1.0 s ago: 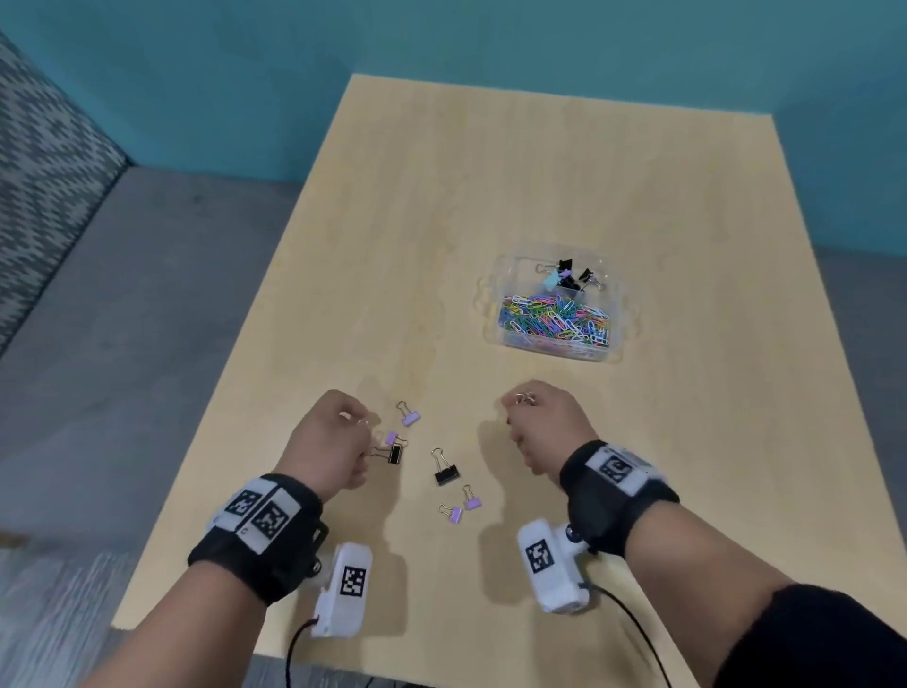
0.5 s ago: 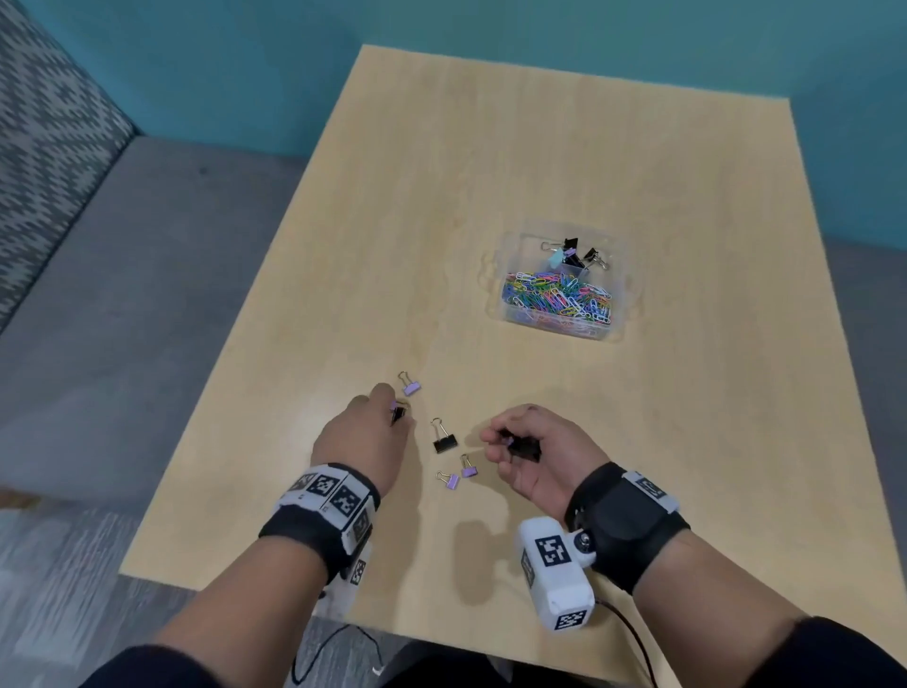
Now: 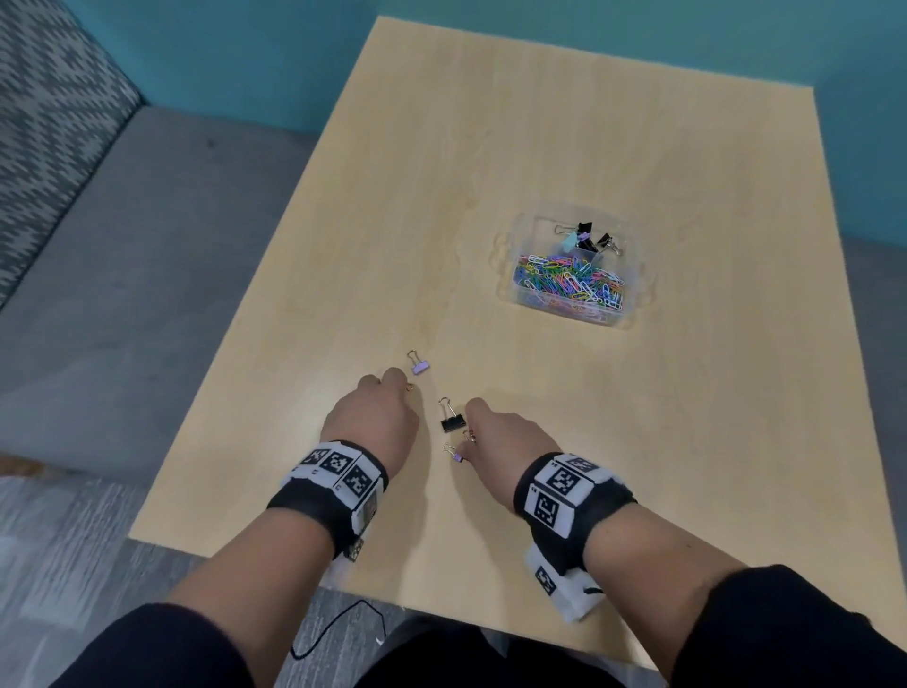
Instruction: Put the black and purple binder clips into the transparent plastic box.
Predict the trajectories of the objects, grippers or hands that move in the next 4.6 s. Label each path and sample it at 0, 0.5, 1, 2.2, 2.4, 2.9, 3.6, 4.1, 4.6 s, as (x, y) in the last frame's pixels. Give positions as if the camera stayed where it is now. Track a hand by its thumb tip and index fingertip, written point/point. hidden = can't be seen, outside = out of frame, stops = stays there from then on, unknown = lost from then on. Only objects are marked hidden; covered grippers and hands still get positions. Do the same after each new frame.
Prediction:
purple binder clip: (419, 366) (419, 366) (419, 366) (419, 366) (419, 366) (422, 368) (406, 381) (394, 390) hidden
small black binder clip: (385, 403) (364, 415) hidden hidden (541, 232) stops
black binder clip: (452, 423) (452, 423) (452, 423) (452, 423) (452, 423) (452, 423) (452, 423) (541, 342) (644, 248)
purple binder clip: (471, 437) (498, 421) (525, 405) hidden hidden hidden hidden hidden hidden
purple binder clip: (458, 457) (458, 457) (458, 457) (458, 457) (458, 457) (484, 443) (525, 422) (582, 348) (643, 270)
left hand: (395, 401)/(392, 395) (371, 392)/(372, 387) (413, 384)/(394, 379) (570, 198)/(590, 196) (570, 188)/(568, 180) (435, 349)/(405, 337) (387, 397)/(400, 388) (393, 394)/(405, 388) (511, 246)/(517, 238)
right hand: (469, 442)/(480, 434) (491, 454)/(481, 436) (531, 402)/(530, 401) (514, 445)/(514, 443) (499, 446)/(493, 430) (475, 446)/(452, 418) (515, 397)/(505, 393) (465, 419)/(467, 399) (634, 229)/(631, 231)

